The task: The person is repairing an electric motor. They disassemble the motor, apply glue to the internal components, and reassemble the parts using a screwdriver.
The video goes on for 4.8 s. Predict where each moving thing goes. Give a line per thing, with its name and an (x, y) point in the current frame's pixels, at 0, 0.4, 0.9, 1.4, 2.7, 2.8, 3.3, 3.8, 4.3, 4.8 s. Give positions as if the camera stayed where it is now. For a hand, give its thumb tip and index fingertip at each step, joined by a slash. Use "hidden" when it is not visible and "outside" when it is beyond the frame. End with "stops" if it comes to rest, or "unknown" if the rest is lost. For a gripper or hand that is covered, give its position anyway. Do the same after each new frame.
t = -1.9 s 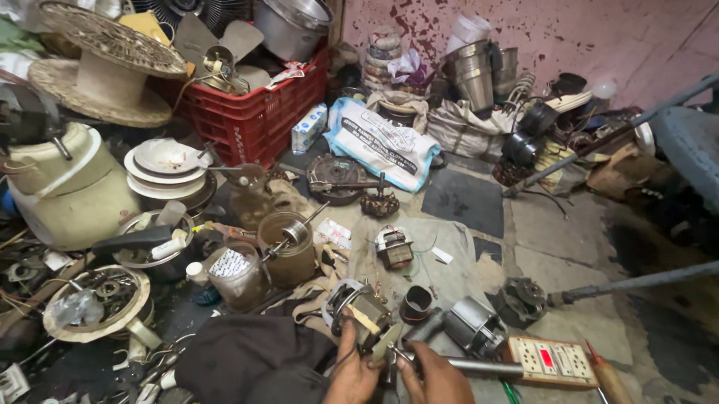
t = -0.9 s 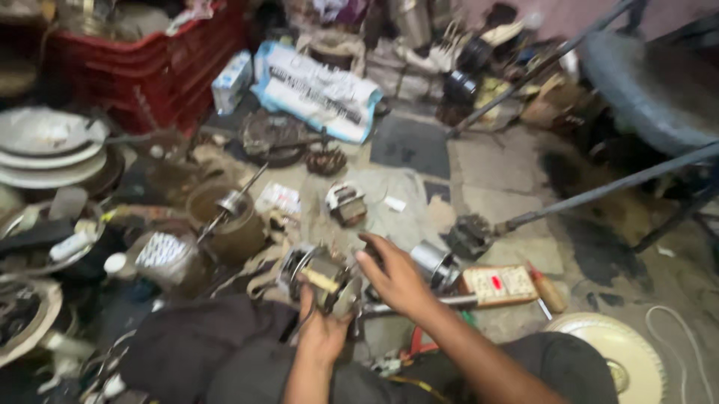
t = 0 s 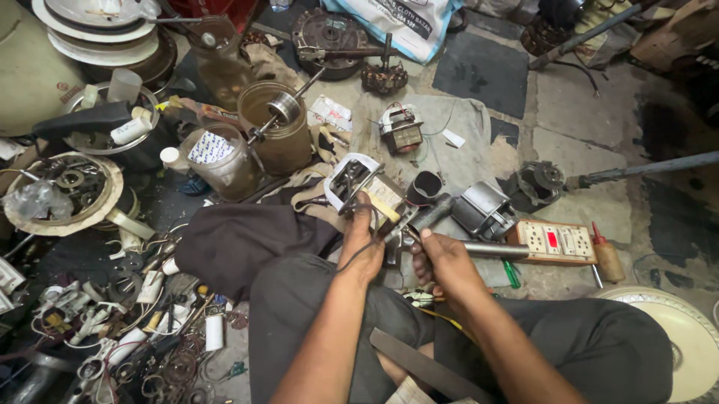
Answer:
motor stator housing with yellow tape: (368, 194) (369, 194) (394, 198) (392, 197) (389, 196) (387, 193) (385, 198) (390, 195) (384, 194) (365, 193)
motor rotor with fan disc: (401, 223) (404, 225) (418, 238) (417, 238) (418, 234) (422, 227) (417, 235) (425, 233) (425, 226) (405, 222)
left hand: (356, 201)/(369, 189) (362, 205)/(379, 188) (393, 210)/(397, 187) (392, 208)/(393, 189) (385, 205)/(393, 189) (380, 202)/(389, 187) (382, 213)/(384, 189) (395, 210)/(397, 189) (378, 209)/(385, 185) (351, 212)/(373, 189)
right hand: (425, 229)/(412, 249) (407, 235)/(409, 210) (430, 237)/(414, 219) (430, 233)/(413, 224) (431, 229)/(419, 221) (441, 221)/(413, 226) (427, 239)/(417, 228) (424, 245)/(425, 216) (431, 231)/(421, 220) (446, 206)/(413, 228)

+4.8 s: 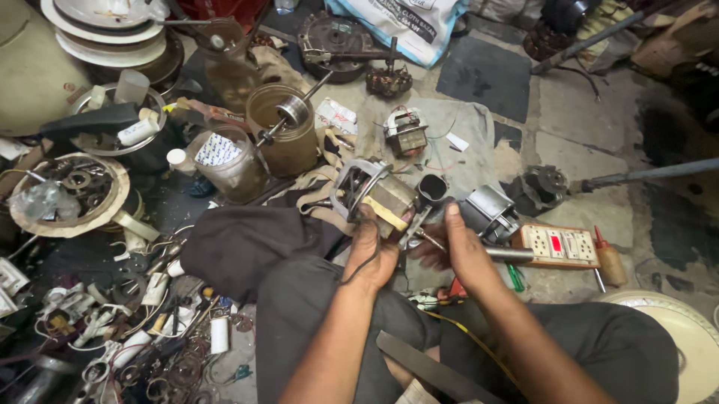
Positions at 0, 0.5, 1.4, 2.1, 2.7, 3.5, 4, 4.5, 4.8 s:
motor stator housing with yellow tape: (374, 195) (365, 193) (397, 201) (405, 232) (349, 214) (374, 207) (408, 221) (364, 198) (351, 201)
motor rotor with fan disc: (413, 226) (409, 219) (439, 226) (461, 242) (367, 193) (417, 202) (452, 225) (478, 237) (459, 238)
left hand: (360, 214)/(382, 191) (352, 206)/(377, 193) (393, 214)/(387, 195) (370, 206)/(397, 209) (337, 197)/(363, 186) (334, 201)/(352, 194) (374, 204)/(376, 202) (318, 189)/(333, 180) (328, 193)/(348, 181)
right hand: (456, 210)/(421, 232) (395, 250)/(427, 193) (412, 237)/(419, 211) (433, 240)/(447, 211) (494, 242)/(514, 219) (519, 218)/(530, 216) (442, 260)/(458, 200) (492, 267)/(497, 234) (464, 262)/(479, 242)

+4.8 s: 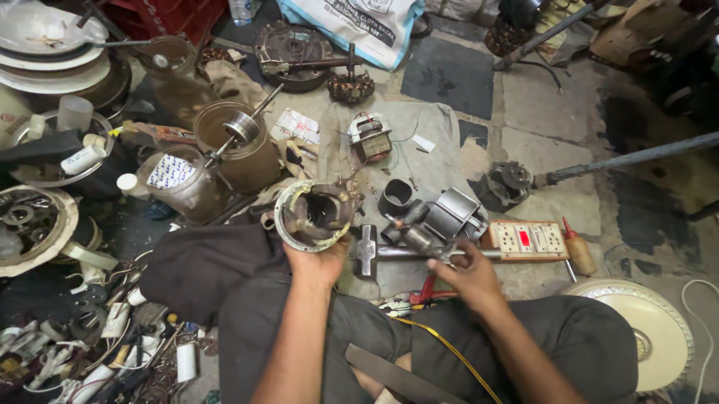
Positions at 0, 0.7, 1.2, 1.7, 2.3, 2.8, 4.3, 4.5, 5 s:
motor stator housing with yellow tape: (315, 214) (321, 215) (311, 219) (306, 221) (309, 223) (342, 226) (346, 212) (344, 212) (354, 213)
motor rotor with fan disc: (425, 242) (392, 257) (387, 243) stops
glue bottle with red nozzle: (579, 251) (579, 251) (579, 251) (579, 251) (571, 252) (590, 210) (411, 224) (413, 226) (406, 223)
left hand: (289, 208)/(310, 194) (296, 211)/(316, 195) (295, 216)/(323, 210) (297, 213)/(326, 211) (295, 213)/(325, 207) (331, 214)/(344, 207) (334, 208)/(363, 209) (335, 209)/(363, 211) (339, 206)/(371, 207)
right hand: (434, 265)/(449, 243) (393, 259)/(420, 247) (532, 237)/(526, 230) (550, 238)/(540, 224) (558, 245)/(577, 253) (572, 233)/(589, 209) (415, 246)/(419, 209) (417, 247)/(421, 209) (414, 243)/(414, 205)

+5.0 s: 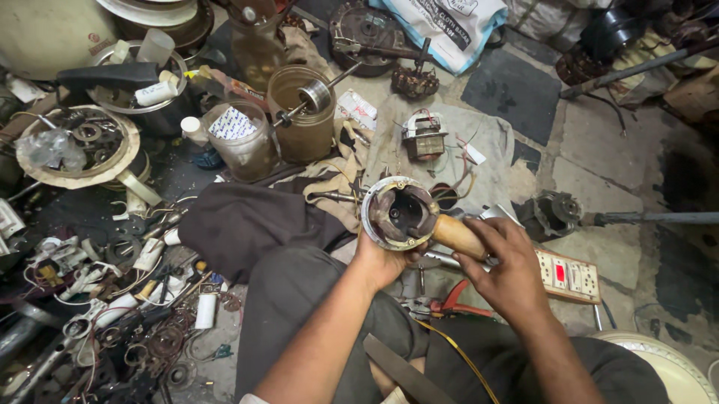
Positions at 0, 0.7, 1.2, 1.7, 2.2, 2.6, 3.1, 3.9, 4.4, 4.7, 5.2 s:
motor stator housing with yellow tape: (399, 212) (403, 212) (403, 211) (404, 213) (375, 200) (359, 196) (360, 197) (352, 202) (352, 207) (367, 205) (379, 201)
motor rotor with fan disc: (422, 248) (422, 248) (422, 248) (422, 248) (422, 248) (422, 248) (422, 248) (422, 248) (422, 248) (422, 248) (417, 231)
glue bottle with red nozzle: (458, 236) (460, 237) (461, 235) (462, 240) (472, 287) (470, 289) (471, 290) (651, 263) (620, 261) (612, 255) (612, 255)
left hand: (384, 201)/(417, 210) (384, 202)/(418, 211) (387, 203)/(420, 211) (388, 203)/(422, 213) (361, 198)/(396, 202) (364, 203)/(390, 204) (366, 201)/(389, 203) (349, 200)/(377, 203) (349, 205)/(376, 209) (353, 191)/(368, 185) (365, 195)/(398, 198)
right hand: (459, 258)/(469, 219) (460, 257)/(470, 219) (462, 257)/(471, 217) (464, 258)/(475, 220) (475, 305)/(486, 268) (478, 306)/(477, 276) (479, 306)/(479, 276) (623, 263)/(647, 259) (595, 262)/(615, 260) (636, 256)/(654, 257) (407, 228)/(433, 209)

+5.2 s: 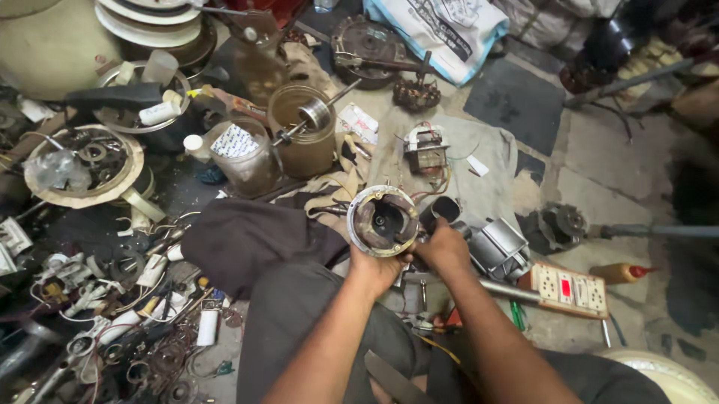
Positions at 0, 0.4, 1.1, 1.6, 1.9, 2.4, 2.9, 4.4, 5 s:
motor rotor with fan disc: (420, 249) (447, 265) (469, 313) (464, 293) (457, 286) (436, 273) (426, 283) stops
glue bottle with red nozzle: (617, 273) (617, 273) (617, 273) (617, 273) (617, 273) (617, 273) (617, 273) (498, 260) (477, 255)
left hand: (367, 214)/(400, 217) (370, 213)/(401, 214) (368, 216)/(400, 213) (368, 215)/(400, 218) (365, 214)/(398, 216) (360, 214)/(396, 217) (355, 211)/(391, 216) (351, 212)/(390, 217) (363, 215)/(396, 219)
right hand: (410, 245)/(436, 227) (456, 253)/(473, 231) (491, 295)/(487, 284) (465, 287)/(489, 253) (459, 280)/(481, 254) (424, 269)/(453, 253) (528, 264)/(546, 250) (505, 278)/(508, 246) (483, 273)/(484, 244)

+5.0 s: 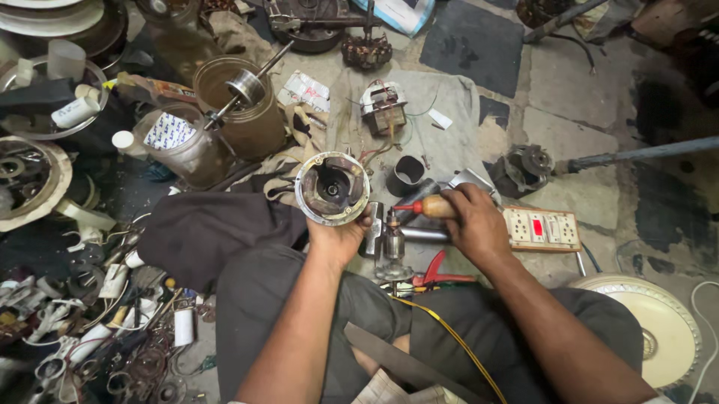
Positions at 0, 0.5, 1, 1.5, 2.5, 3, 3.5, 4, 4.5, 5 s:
motor stator housing with yellow tape: (333, 189) (333, 188) (334, 188) (320, 187) (338, 189) (333, 182) (351, 179) (367, 187) (385, 194) (389, 202)
motor rotor with fan disc: (393, 245) (393, 245) (393, 245) (393, 245) (393, 245) (395, 244) (434, 220) (435, 208) (423, 207) (418, 230)
glue bottle with red nozzle: (436, 206) (437, 206) (453, 193) (632, 175) (581, 183) (586, 195) stops
left hand: (317, 184)/(352, 182) (317, 183)/(352, 182) (318, 183)/(353, 181) (299, 181)/(339, 178) (315, 183)/(345, 174) (315, 180)/(346, 172) (313, 178)/(345, 165) (320, 174)/(356, 170) (335, 175)/(364, 174) (344, 180)/(375, 185)
right hand: (447, 223)/(443, 194) (446, 224)/(443, 195) (453, 210)/(464, 181) (603, 179)/(625, 177) (595, 177)/(622, 174) (378, 276)/(406, 244) (451, 246)/(458, 228) (470, 247)/(484, 158) (434, 240)/(437, 156) (412, 246)/(430, 179)

